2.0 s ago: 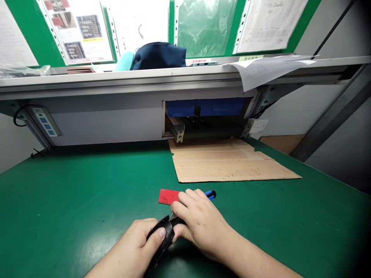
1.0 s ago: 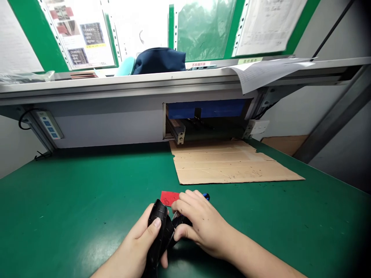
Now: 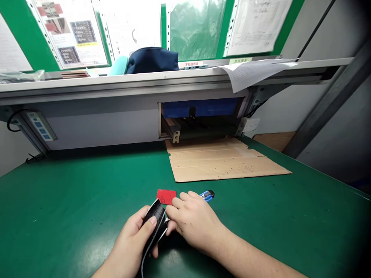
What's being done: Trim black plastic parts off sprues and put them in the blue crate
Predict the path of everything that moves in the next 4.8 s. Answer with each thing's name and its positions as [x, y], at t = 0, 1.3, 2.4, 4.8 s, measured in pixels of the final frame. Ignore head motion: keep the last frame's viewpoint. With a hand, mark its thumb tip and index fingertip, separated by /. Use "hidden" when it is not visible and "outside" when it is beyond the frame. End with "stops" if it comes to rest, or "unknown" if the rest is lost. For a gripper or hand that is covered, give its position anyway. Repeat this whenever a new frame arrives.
blue utility knife: [196, 202] [192, 213] [192, 210] hidden
right hand: [166, 220]/[176, 219] [173, 218]/[175, 223] [186, 217]/[176, 221] unknown

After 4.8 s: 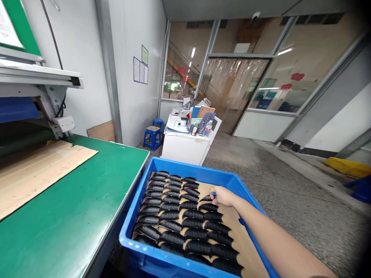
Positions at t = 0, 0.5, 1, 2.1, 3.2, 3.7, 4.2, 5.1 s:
blue utility knife: [212, 195] [210, 186] [107, 194] hidden hidden outside outside hidden
right hand: [208, 197]/[210, 197] [200, 187]/[203, 187] [92, 201]/[104, 202] unknown

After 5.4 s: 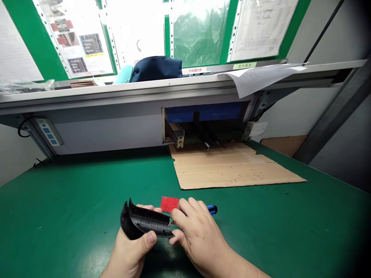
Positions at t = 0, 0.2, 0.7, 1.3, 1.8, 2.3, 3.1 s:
blue utility knife: [196, 214] [197, 217] [197, 219] [192, 223] [193, 227] [194, 231] [196, 215]
curved black plastic shell: [144, 229] [144, 230] [144, 232] [146, 229] [144, 230] [143, 230] [144, 236]
curved black plastic shell: [150, 217] [150, 220] [151, 222] [150, 220] [149, 220] [148, 220] [150, 227]
left hand: [155, 227]/[148, 207] [157, 231]/[149, 209] [159, 231]/[150, 210] [155, 232]/[148, 211] [158, 232]/[148, 208] [159, 231]/[149, 208] [163, 243]/[152, 216]
right hand: [168, 227]/[178, 227] [164, 228]/[179, 229] [167, 228]/[180, 233] [180, 242]/[180, 240] [175, 244]/[180, 227] [177, 227]/[180, 229] [173, 236]/[181, 227]

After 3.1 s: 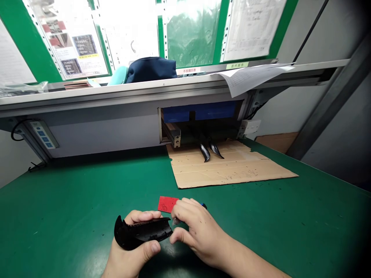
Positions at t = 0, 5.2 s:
blue utility knife: [191, 214] [248, 175]
left hand: [159, 242]/[148, 217] [171, 228]/[177, 226]
right hand: [169, 235]/[178, 226] [212, 162]/[217, 163]

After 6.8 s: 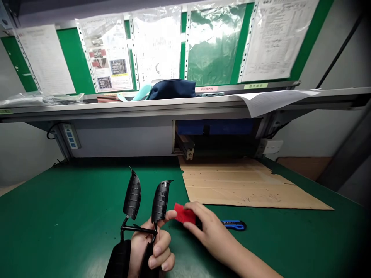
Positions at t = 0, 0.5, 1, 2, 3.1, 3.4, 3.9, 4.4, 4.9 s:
red sanding pad: [184, 215] [189, 213] [178, 237] [180, 232] [199, 211] [189, 228] [191, 220] stops
black sprue with molded parts: [139, 229] [155, 230] [155, 234] [157, 234] [162, 241] [158, 237] [153, 230] [186, 270] [186, 263]
left hand: [160, 217]/[175, 213] [163, 216]/[175, 239] [170, 227]/[167, 257] [171, 228]/[168, 257] [172, 228]/[182, 227] [171, 224]/[184, 231] [161, 213]/[171, 224] [186, 273]/outside [191, 261]/[177, 277]
right hand: [186, 219]/[184, 211] [192, 223]/[184, 203] [191, 232]/[173, 224] [191, 230]/[175, 225] [193, 213]/[186, 212] [192, 224]/[181, 227] [192, 219]/[186, 202] outside/[192, 266] [197, 265]/[195, 262]

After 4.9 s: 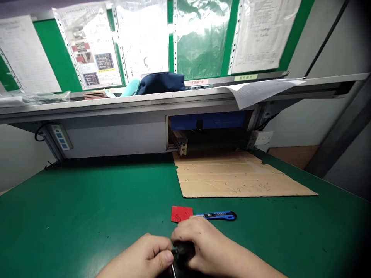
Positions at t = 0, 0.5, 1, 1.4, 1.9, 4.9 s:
black sprue with molded parts: [175, 255] [172, 229] [170, 211] [164, 216] [155, 213] hidden
ribbed black plastic piece: hidden hidden [196, 204] [189, 213] [186, 258] hidden
left hand: [178, 253]/[166, 268] [175, 257]/[172, 275] [162, 216]/[160, 228] [162, 221]/[163, 228] [149, 203]/[146, 219] [166, 239]/[182, 225]
right hand: [187, 255]/[184, 253] outside/[186, 266] [184, 203]/[184, 203] [182, 215]/[179, 200] [184, 256]/[178, 229] [177, 237]/[170, 204]

